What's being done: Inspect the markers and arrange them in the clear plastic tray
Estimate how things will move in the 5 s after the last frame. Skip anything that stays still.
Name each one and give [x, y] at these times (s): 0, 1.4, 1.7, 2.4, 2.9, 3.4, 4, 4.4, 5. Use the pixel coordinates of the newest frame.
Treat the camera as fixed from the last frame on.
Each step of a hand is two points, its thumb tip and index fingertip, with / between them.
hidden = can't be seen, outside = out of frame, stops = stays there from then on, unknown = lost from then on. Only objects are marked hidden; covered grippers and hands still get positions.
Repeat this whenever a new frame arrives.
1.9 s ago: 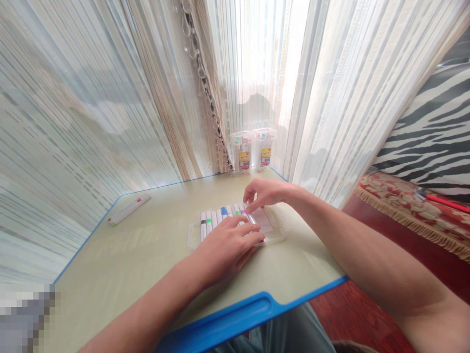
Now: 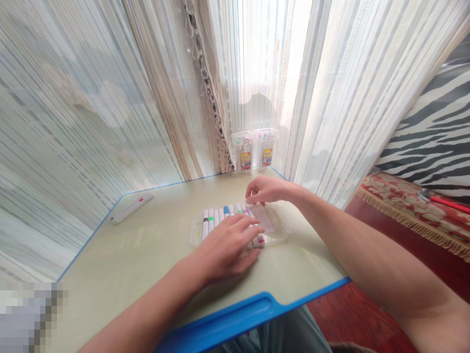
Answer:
white marker with yellow-green ends: [135, 208] hidden hidden [129, 208] [156, 206] [189, 192] [200, 203] [186, 207] [187, 191]
left hand: [258, 249]/[265, 236] [156, 205]/[153, 202] [152, 210]/[147, 207] [154, 210]/[146, 207] [157, 208]/[164, 202] [199, 199]/[202, 192] [224, 206]/[225, 200] [217, 196]/[223, 192] [199, 186]/[200, 189]
right hand: [249, 203]/[249, 203] [242, 190]/[247, 196] [242, 191]/[246, 197] [240, 193]/[246, 199] [241, 194]/[245, 200] [234, 189]/[238, 194] [222, 190]/[227, 196] [222, 193]/[220, 187] [223, 191]/[224, 189]

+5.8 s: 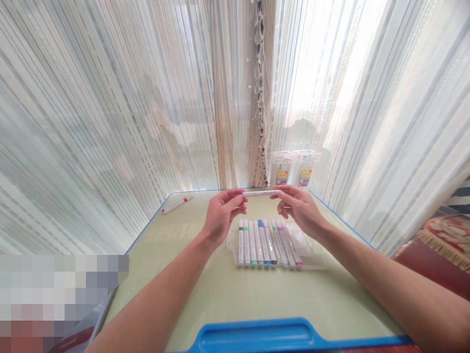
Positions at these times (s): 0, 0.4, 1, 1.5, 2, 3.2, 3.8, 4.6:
white marker with yellow-green ends: [260, 193] [261, 194] [259, 193] [259, 196] [258, 196] [258, 201] stops
left hand: [245, 198]/[246, 193] [246, 197]/[246, 194] [247, 201]/[243, 195] [241, 196]/[241, 201] [245, 199]/[242, 195] [246, 199]/[242, 207] [253, 207]/[248, 205] [248, 203]/[245, 203]

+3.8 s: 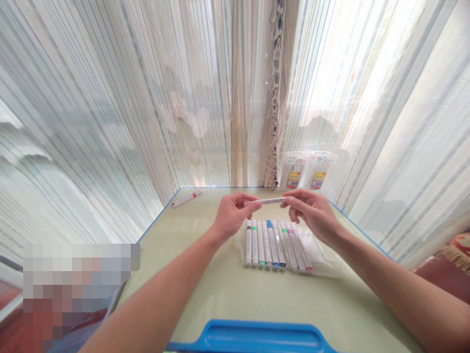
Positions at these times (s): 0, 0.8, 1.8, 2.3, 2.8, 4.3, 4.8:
left hand: [264, 206]/[259, 203] [258, 201]/[255, 200] [247, 194]/[249, 194] [239, 193]/[245, 192] [241, 193]/[246, 192] [248, 191]/[253, 190] [254, 195]/[249, 194]

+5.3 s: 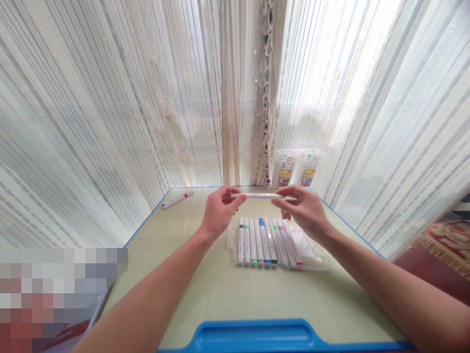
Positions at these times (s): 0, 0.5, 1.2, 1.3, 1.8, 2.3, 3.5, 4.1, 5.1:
left hand: [247, 196]/[241, 195] [239, 189]/[242, 191] [240, 191]/[239, 192] [240, 191]/[239, 192] [239, 193]/[244, 193] [235, 196]/[241, 192] [236, 198]/[242, 194] [235, 198]/[241, 194] [248, 201]/[246, 200]
right hand: [273, 202]/[276, 196] [279, 193]/[275, 190] [275, 197]/[270, 198] [275, 197]/[270, 199] [278, 192]/[275, 192] [276, 195]/[274, 191] stops

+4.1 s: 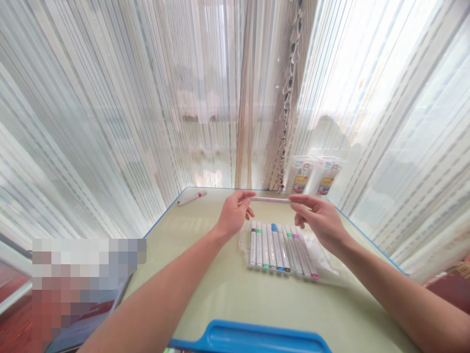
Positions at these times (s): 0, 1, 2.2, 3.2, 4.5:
white marker with yellow-green ends: [271, 200] [272, 203] [275, 212] [272, 208] [268, 197]
left hand: [249, 200]/[255, 196] [263, 203]/[261, 203] [275, 216]/[271, 213] [272, 211]/[270, 211] [253, 196]/[253, 195]
right hand: [290, 202]/[289, 199] [291, 202]/[288, 202] [279, 217]/[281, 213] [285, 212]/[282, 207] [289, 204]/[288, 198]

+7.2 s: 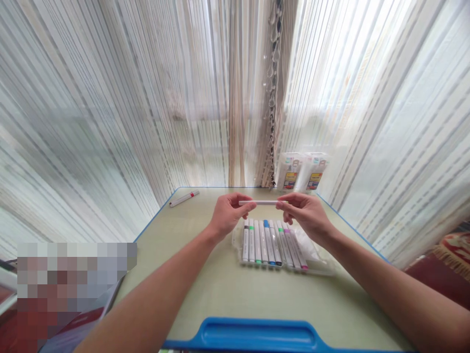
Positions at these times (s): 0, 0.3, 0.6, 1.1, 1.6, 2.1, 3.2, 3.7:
left hand: [259, 205]/[253, 203] [257, 203]/[254, 201] [252, 199]/[253, 199] [248, 199]/[250, 196] [249, 196]/[248, 197] [259, 205]/[253, 206] [250, 195]/[249, 194] [250, 194]/[247, 192]
right hand: [277, 207]/[277, 203] [280, 200]/[276, 199] [279, 201]/[276, 199] [279, 202]/[277, 197] [282, 196]/[274, 194] [275, 207]/[273, 205] [282, 197]/[278, 194] [281, 199]/[278, 196]

